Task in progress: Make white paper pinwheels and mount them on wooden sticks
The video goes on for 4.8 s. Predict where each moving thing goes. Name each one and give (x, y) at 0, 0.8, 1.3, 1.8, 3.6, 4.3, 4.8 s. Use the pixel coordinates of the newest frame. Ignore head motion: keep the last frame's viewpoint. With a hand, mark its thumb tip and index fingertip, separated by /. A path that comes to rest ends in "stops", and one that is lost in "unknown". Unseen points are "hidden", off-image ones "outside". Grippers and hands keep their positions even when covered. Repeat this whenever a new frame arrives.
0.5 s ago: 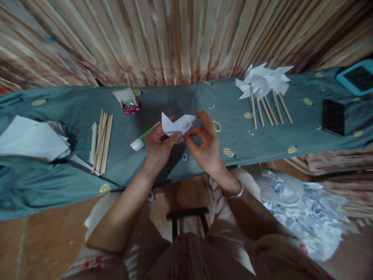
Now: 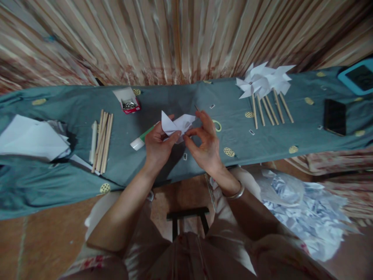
white paper pinwheel: (179, 128) (162, 124) (120, 115) (62, 110) (88, 109) (133, 115) (156, 117)
left hand: (183, 132)/(176, 121) (163, 126)/(155, 118) (122, 118)/(114, 114) (71, 112)/(58, 110) (94, 110)/(89, 121) (134, 118)/(124, 116) (158, 119)/(149, 117)
right hand: (186, 136)/(184, 138) (191, 128)/(189, 130) (165, 128)/(162, 128) (128, 101)/(128, 106) (126, 103)/(126, 103) (182, 141)/(180, 143) (192, 142)/(187, 140)

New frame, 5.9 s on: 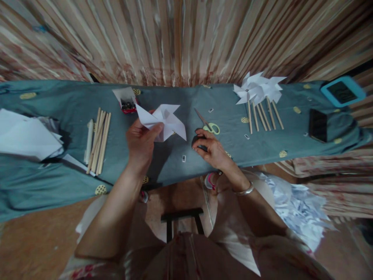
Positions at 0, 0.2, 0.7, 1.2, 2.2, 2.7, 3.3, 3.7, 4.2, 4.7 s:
white paper pinwheel: (163, 122) (165, 123) (173, 127) (181, 131) (185, 135) (185, 135) (185, 135) (185, 135) (185, 135) (180, 133)
metal thumbtack: hidden hidden hidden (201, 140) (189, 138) (189, 138) (189, 138) (188, 139) (188, 139) (185, 138)
left hand: (165, 125)/(158, 118) (168, 126)/(161, 120) (172, 129)/(166, 122) (182, 133)/(176, 123) (189, 139)/(183, 124) (189, 139)/(183, 124) (188, 139)/(183, 124) (187, 139)/(183, 124) (186, 140)/(183, 123) (182, 138)/(178, 121)
right hand: (196, 149)/(192, 150) (199, 148)/(194, 148) (197, 148)/(193, 152) (203, 141)/(203, 142) (190, 141)/(190, 140) (190, 141)/(191, 140) (190, 142)/(190, 141) (189, 142)/(191, 141) (189, 141)/(190, 141) (185, 139)/(185, 138)

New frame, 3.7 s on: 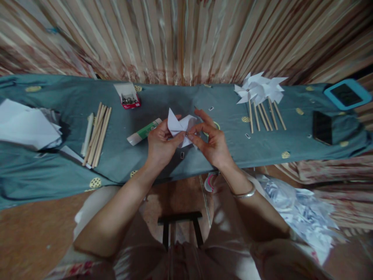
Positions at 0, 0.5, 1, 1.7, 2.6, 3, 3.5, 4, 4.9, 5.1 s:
left hand: (185, 134)/(182, 119) (184, 135)/(181, 117) (180, 133)/(177, 116) (181, 131)/(174, 117) (182, 131)/(176, 120) (182, 131)/(178, 127) stops
right hand: (187, 136)/(188, 135) (186, 135)/(188, 135) (182, 133)/(184, 133) (181, 132)/(187, 123) (182, 130)/(190, 116) (182, 129)/(190, 117) (182, 129)/(190, 115) (181, 130)/(189, 116) (180, 131)/(187, 118) (180, 131)/(187, 119)

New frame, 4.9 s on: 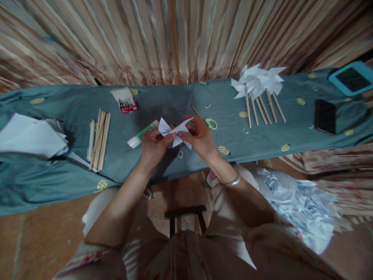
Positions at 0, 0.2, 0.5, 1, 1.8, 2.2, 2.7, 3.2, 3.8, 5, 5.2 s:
white paper pinwheel: (175, 132) (175, 133) (175, 132) (175, 132) (175, 130) (174, 132) (173, 132) (169, 132) (167, 132) (173, 130) (173, 130)
left hand: (180, 133)/(174, 131) (179, 133)/(175, 131) (178, 133)/(174, 131) (178, 133)/(174, 132) (177, 133)/(174, 131) (177, 134)/(174, 131) (177, 134)/(174, 132) (173, 134)/(169, 132) (170, 133)/(167, 133) (109, 134)/(108, 130) (109, 133)/(108, 130)
right hand: (176, 133)/(183, 119) (176, 133)/(183, 119) (176, 133)/(182, 120) (176, 133)/(182, 122) (175, 131)/(182, 121) (175, 131)/(182, 121) (174, 132)/(181, 123) (172, 134)/(178, 124) (168, 134)/(175, 124) (176, 129)/(182, 125) (176, 130)/(181, 125)

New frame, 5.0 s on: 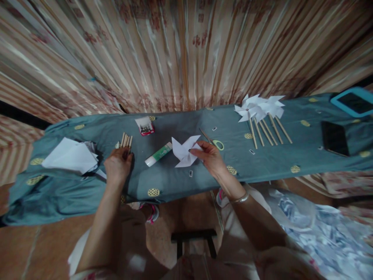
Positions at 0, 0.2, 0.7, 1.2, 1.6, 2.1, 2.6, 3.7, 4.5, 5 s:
white paper pinwheel: (186, 152) (186, 152) (188, 162) (194, 196) (191, 192) (189, 189) (190, 189) (190, 183) (189, 182) (195, 168)
metal thumbtack: (189, 150) (189, 151) (192, 160) hidden hidden hidden hidden hidden hidden hidden
wooden stick: (127, 156) (128, 158) (148, 169) (194, 210) (194, 204) (192, 202) (194, 202) (193, 205) (192, 215) (185, 194)
left hand: (131, 153)/(130, 149) (131, 152)/(130, 149) (151, 160)/(151, 159) (196, 199)/(194, 199) (198, 196)/(194, 199) (195, 194)/(193, 198) (194, 195)/(194, 197) (197, 197)/(192, 195) (197, 199)/(192, 194) (193, 179)/(187, 175)
right hand: (189, 152)/(193, 147) (189, 152)/(193, 148) (192, 162)/(195, 155) (199, 191)/(197, 191) (199, 189)/(192, 187) (198, 185)/(191, 183) (198, 184)/(192, 182) (194, 179)/(192, 179) (192, 179)/(192, 176) (199, 169)/(197, 160)

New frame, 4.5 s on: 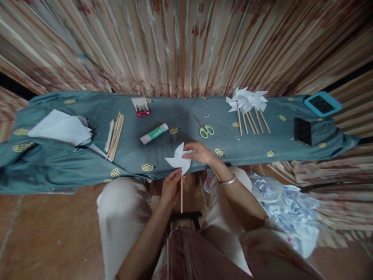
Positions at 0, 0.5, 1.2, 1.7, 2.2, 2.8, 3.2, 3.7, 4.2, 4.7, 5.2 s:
white paper pinwheel: (181, 159) (187, 143) (186, 134) (186, 132) (185, 132) (184, 132) (183, 131) (182, 130) (180, 128) (184, 133) (188, 130)
wooden stick: (182, 185) (176, 164) (177, 142) hidden hidden hidden hidden hidden (172, 145) stops
left hand: (186, 172)/(182, 170) (184, 151)/(179, 150) (173, 117)/(181, 128) (191, 134)/(186, 131) (188, 135)/(186, 130) (187, 131)/(183, 129) (186, 130)/(183, 128) (186, 131)/(184, 128) (183, 127)/(178, 127) (187, 133)/(184, 132) (180, 128)/(177, 118)
right hand: (183, 157)/(183, 155) (190, 143)/(189, 138) (189, 134)/(190, 132) (188, 132)/(191, 131) (187, 132)/(190, 131) (186, 131)/(189, 131) (189, 130)/(191, 129) (185, 133)/(185, 132) (192, 132)/(193, 132) (185, 133)/(188, 134) (190, 129)/(191, 131)

